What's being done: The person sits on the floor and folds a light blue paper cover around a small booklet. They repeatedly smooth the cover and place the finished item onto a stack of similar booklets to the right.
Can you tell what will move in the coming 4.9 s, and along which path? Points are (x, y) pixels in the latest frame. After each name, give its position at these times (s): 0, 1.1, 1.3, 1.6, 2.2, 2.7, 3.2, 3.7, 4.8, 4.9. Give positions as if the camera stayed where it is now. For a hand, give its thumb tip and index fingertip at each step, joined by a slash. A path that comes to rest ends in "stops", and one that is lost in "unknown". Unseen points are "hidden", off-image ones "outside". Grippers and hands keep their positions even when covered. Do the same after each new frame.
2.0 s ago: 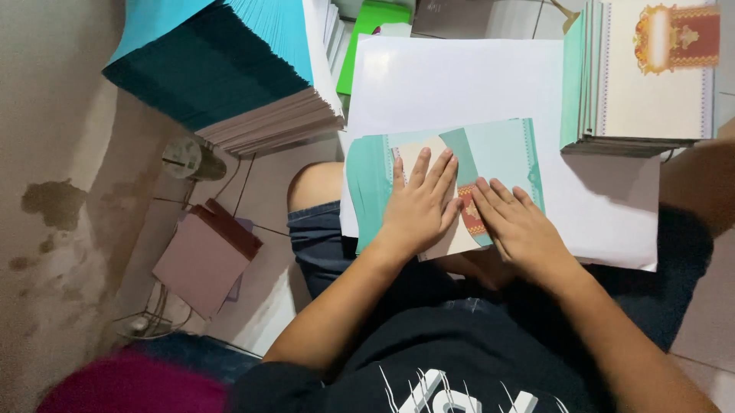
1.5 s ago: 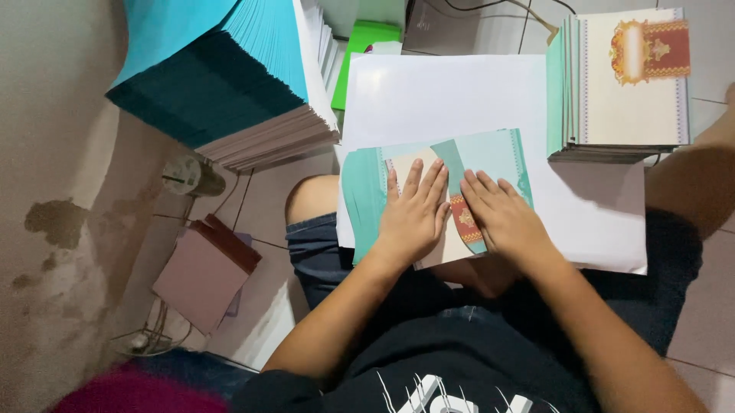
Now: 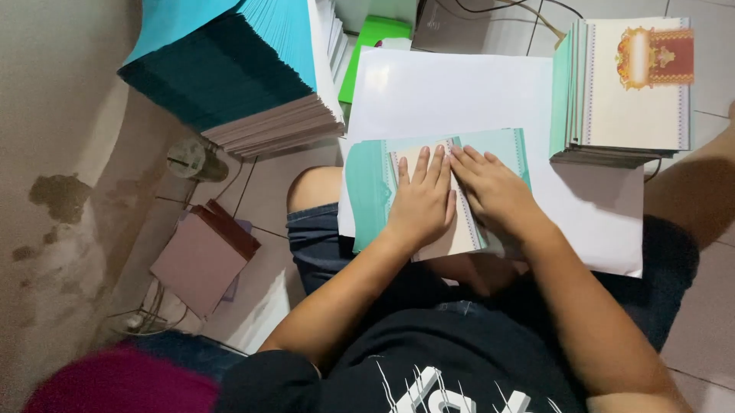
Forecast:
cream and teal folded card: (439, 201) (525, 208) (610, 117) (650, 75) (629, 81) stops
thin stack of light blue sheets: (457, 181) (457, 181) (457, 181) (457, 181) (457, 181) (449, 189) (455, 186) (471, 171) (440, 183) (444, 180)
left hand: (452, 194)/(449, 160) (495, 207)/(532, 205) (533, 129)/(541, 89) (600, 71)/(558, 51) (589, 133)/(565, 81) (369, 195)/(347, 175) (374, 185)/(380, 173) (381, 189)/(369, 166) (372, 190)/(375, 179) (376, 189)/(376, 177)
right hand: (465, 187)/(448, 158) (542, 221)/(535, 198) (653, 157)/(662, 172) (680, 99)/(690, 89) (710, 98)/outside (528, 205)/(551, 177) (525, 201)/(551, 174) (538, 191)/(546, 185) (521, 181)/(529, 181) (527, 179)/(534, 176)

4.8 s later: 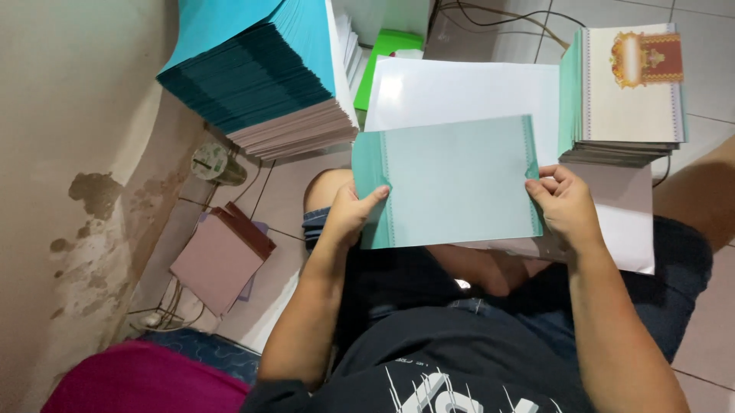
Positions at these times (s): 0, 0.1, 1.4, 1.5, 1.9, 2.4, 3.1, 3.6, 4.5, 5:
cream and teal folded card: hidden hidden (447, 181) (437, 185) (430, 187) (427, 188) (452, 165) (427, 200) stops
thin stack of light blue sheets: (450, 182) (454, 180) (472, 176) stops
left hand: (386, 188)/(388, 179) (390, 186)/(389, 177) (448, 191)/(462, 169) (418, 169)/(423, 142) (453, 190)/(455, 163) (449, 189)/(448, 162) (409, 143)/(405, 147) (439, 176)/(430, 150) (440, 182)/(431, 152) (437, 182)/(430, 151)
right hand: (529, 181)/(536, 181) (534, 179)/(541, 176) (472, 211)/(465, 182) (463, 216)/(464, 182) (461, 196)/(461, 163) (465, 222)/(465, 185) (536, 194)/(524, 164) (464, 218)/(464, 193) (464, 189)/(444, 159) (483, 231)/(463, 201)

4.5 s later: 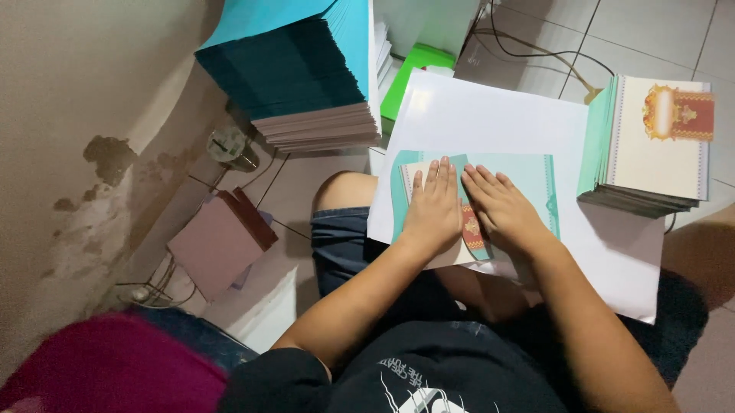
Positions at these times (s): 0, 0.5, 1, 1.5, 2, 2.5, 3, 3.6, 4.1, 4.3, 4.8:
cream and teal folded card: (446, 212) (444, 212) (443, 213) (454, 210) (444, 211) (444, 210) (445, 209) (447, 211) (525, 224) (647, 141) (661, 142)
left hand: (458, 199)/(452, 168) (454, 199)/(452, 167) (454, 199)/(452, 167) (446, 200)/(457, 179) (458, 200)/(462, 202) (457, 202)/(456, 170) (456, 201)/(452, 167) (452, 282)/(470, 216) (504, 226)/(534, 213) (497, 193)/(508, 163) (497, 235)/(496, 192)
right hand: (479, 209)/(463, 177) (491, 253)/(476, 221) (488, 242)/(473, 208) (497, 231)/(504, 186) (494, 228)/(478, 207) (461, 210)/(461, 175) (465, 203)/(461, 170) (479, 242)/(480, 206) (555, 232)/(554, 224) (685, 167)/(690, 171) (693, 163)/(720, 152)

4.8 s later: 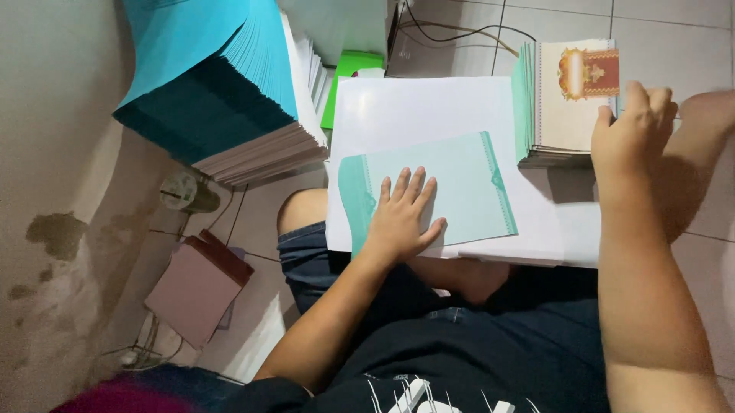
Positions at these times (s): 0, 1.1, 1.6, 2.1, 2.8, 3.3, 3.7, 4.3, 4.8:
cream and teal folded card: (434, 193) (415, 196) (398, 199) (395, 199) (399, 203) (392, 205) (375, 231) (410, 200) (409, 207)
left hand: (443, 221)/(434, 180) (434, 218)/(432, 187) (395, 194)/(390, 159) (422, 204)/(412, 170) (425, 216)/(447, 192) (412, 250)/(430, 194) (411, 246)/(414, 193) (377, 172)/(384, 159) (406, 194)/(408, 168)
right hand: (607, 110)/(626, 95) (474, 217)/(436, 200) (445, 234)/(428, 205) (436, 204)/(422, 178) (447, 222)/(453, 175) (468, 214)/(473, 173) (469, 214)/(470, 175) (501, 197)/(472, 184) (440, 231)/(435, 194)

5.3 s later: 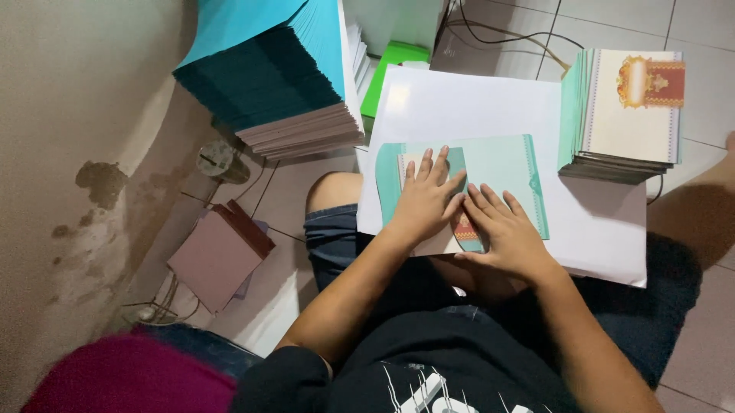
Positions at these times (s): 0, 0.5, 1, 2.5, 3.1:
left hand: (464, 197)/(463, 173) (452, 191)/(452, 161) (449, 190)/(449, 161) (452, 189)/(453, 161) (451, 186)/(443, 154)
right hand: (457, 259)/(461, 199) (465, 184)/(456, 156) (476, 243)/(466, 212) (460, 220)/(461, 187) (458, 196)/(454, 166)

